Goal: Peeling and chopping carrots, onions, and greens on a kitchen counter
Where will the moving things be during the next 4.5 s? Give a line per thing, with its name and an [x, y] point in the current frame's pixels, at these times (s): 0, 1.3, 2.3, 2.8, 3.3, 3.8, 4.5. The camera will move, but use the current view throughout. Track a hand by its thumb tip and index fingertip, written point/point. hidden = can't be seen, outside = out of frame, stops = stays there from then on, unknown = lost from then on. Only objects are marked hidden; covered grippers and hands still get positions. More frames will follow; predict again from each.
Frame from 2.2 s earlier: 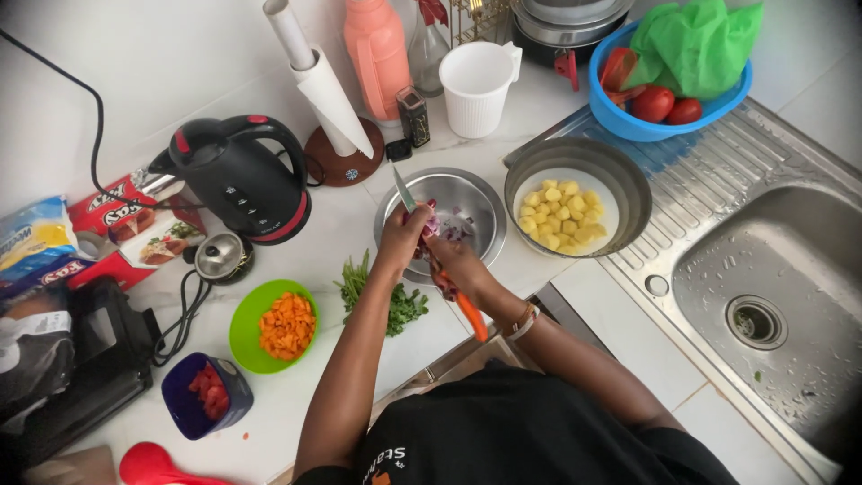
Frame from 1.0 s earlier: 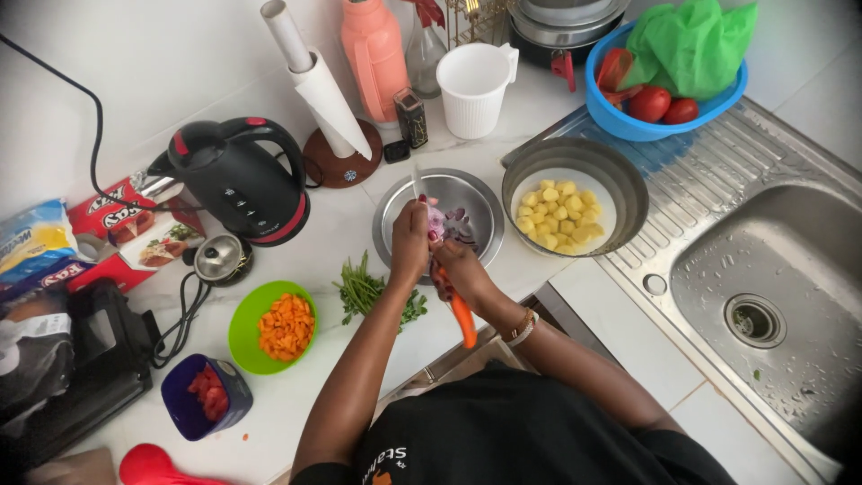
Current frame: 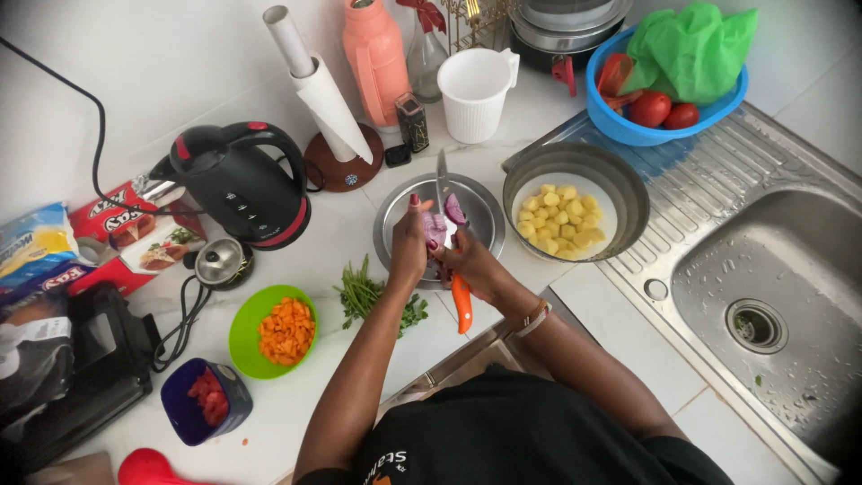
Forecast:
orange-handled knife: [451, 242] [450, 254] [455, 238] [454, 237] [439, 253] [460, 225] [449, 244]
left hand: [412, 198]/[437, 203] [433, 213]/[435, 202] [406, 202]/[429, 197] [424, 198]/[441, 208] [433, 203]/[441, 208] [430, 215]/[434, 207] [438, 212]/[433, 208]
right hand: [424, 244]/[441, 246] [447, 227]/[447, 266] [427, 244]/[443, 244] [427, 241]/[440, 254] [436, 244]/[437, 271] [434, 239]/[454, 239] [440, 236]/[454, 261]

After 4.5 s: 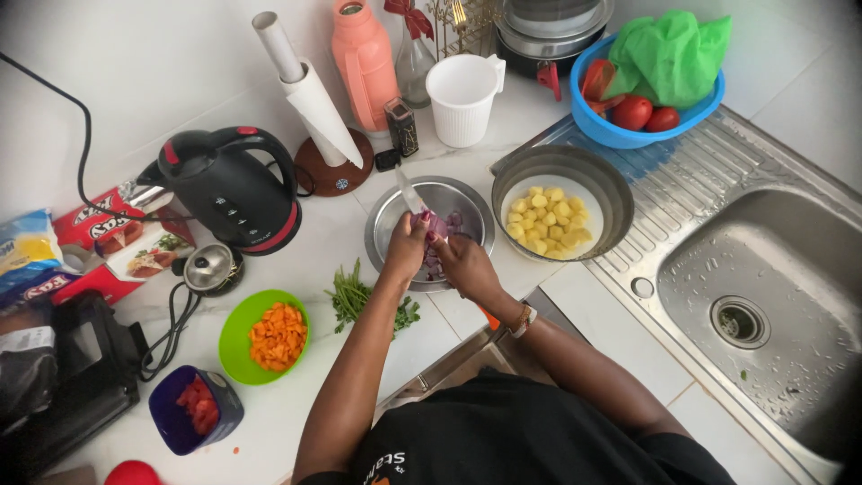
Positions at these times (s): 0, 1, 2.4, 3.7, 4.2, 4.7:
orange-handled knife: [440, 245] [433, 244] [447, 212] [439, 215] [438, 231] [433, 229]
left hand: [429, 214]/[423, 210] [423, 211]/[421, 208] [421, 214]/[419, 203] [423, 227]/[417, 210] [420, 227]/[407, 220] [420, 223]/[416, 213]
right hand: [431, 237]/[446, 263] [425, 240]/[433, 266] [420, 230]/[443, 230] [419, 236]/[442, 238] [428, 219]/[435, 247] [420, 233]/[438, 252]

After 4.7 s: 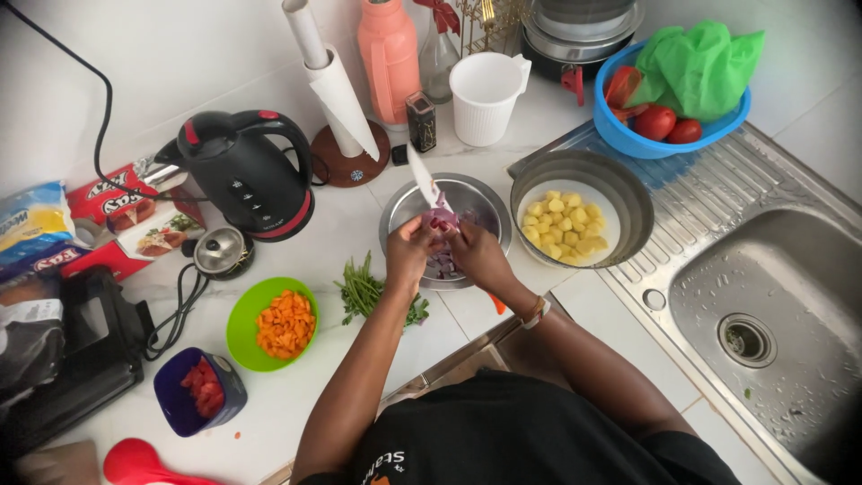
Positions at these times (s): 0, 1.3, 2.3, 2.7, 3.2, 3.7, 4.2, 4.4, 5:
orange-handled knife: [451, 226] [462, 223] [464, 220] [452, 226] [459, 225] [454, 241] [452, 246] [463, 244] [447, 234]
right hand: [438, 230]/[454, 249] [439, 235]/[451, 238] [443, 235]/[453, 242] [442, 236]/[454, 258] [438, 241]/[446, 247] [448, 239]/[459, 265] [448, 241]/[459, 269] [460, 230]/[457, 257] [441, 238]/[452, 262]

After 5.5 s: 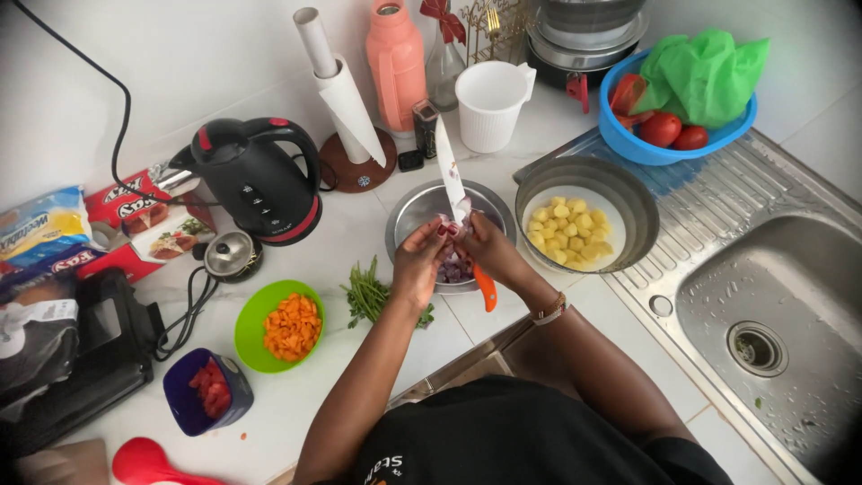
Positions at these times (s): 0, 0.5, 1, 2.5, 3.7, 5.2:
orange-handled knife: [461, 213] [467, 220] [461, 223] [452, 218] hidden [501, 246]
left hand: [443, 231]/[440, 221] [438, 224]/[432, 212] [450, 225]/[450, 218] [443, 228]/[440, 219] [426, 222]/[424, 218] [579, 252]/[597, 237]
right hand: [450, 230]/[460, 240] [461, 223]/[455, 244] [452, 233]/[459, 257] [445, 226]/[457, 246] [460, 233]/[470, 226] [588, 249]/[585, 258]

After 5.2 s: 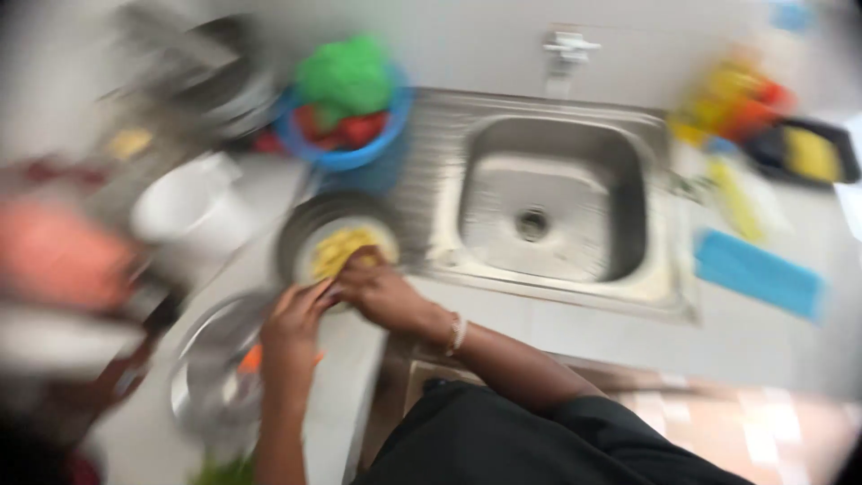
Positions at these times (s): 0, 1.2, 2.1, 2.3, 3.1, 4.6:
orange-handled knife: [256, 360] hidden [188, 371] [175, 391] [77, 462] outside
steel bowl: [240, 366] [240, 366] [240, 366] [240, 366] [240, 366] outside
left hand: [327, 303]/[330, 279] [481, 184]/[486, 182] [242, 382]/[203, 383] [256, 399]/[207, 402] [189, 460]/[179, 446] outside
right hand: [331, 295]/[338, 300] [556, 145]/[551, 142] [218, 370]/[214, 369] [195, 383]/[203, 395] [223, 355]/[203, 337] [166, 467]/[165, 468]

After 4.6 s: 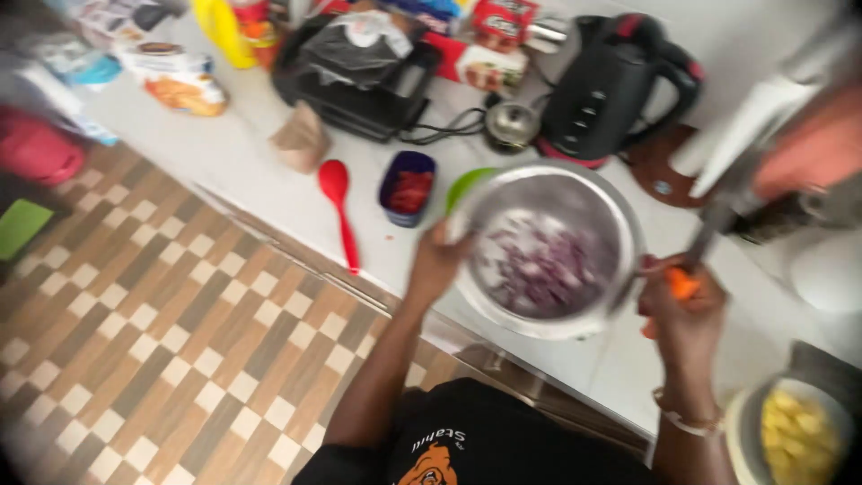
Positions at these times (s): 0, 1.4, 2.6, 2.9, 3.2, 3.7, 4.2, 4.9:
orange-handled knife: [700, 249] [212, 56] [405, 190] [506, 246] [518, 304] [516, 242] [491, 248] [493, 261]
steel bowl: [545, 249] [219, 181] [270, 142] stops
dark blue tub of chopped tomatoes: [408, 189] [408, 189] [408, 189] [408, 189] [404, 191] [394, 175] [387, 176] [387, 176]
green bowl of chopped carrots: [469, 189] [469, 189] [469, 189] [469, 189] [469, 189] [471, 205] [441, 209] [441, 209]
brown paper bag: [302, 137] [237, 96] [231, 89] stops
left hand: [477, 230]/[465, 212] [162, 189]/[154, 171] [256, 171]/[273, 186] [368, 203]/[365, 177] [375, 191]/[381, 179] [365, 180]/[366, 167] [347, 187]/[354, 179] [398, 350]/[399, 350]
right hand: [649, 272]/[648, 270] [202, 51]/[220, 70] [386, 200]/[385, 197] [486, 253]/[492, 247] [503, 305]/[513, 298] [488, 233]/[509, 229] [483, 263]/[503, 250] [402, 357]/[393, 343]

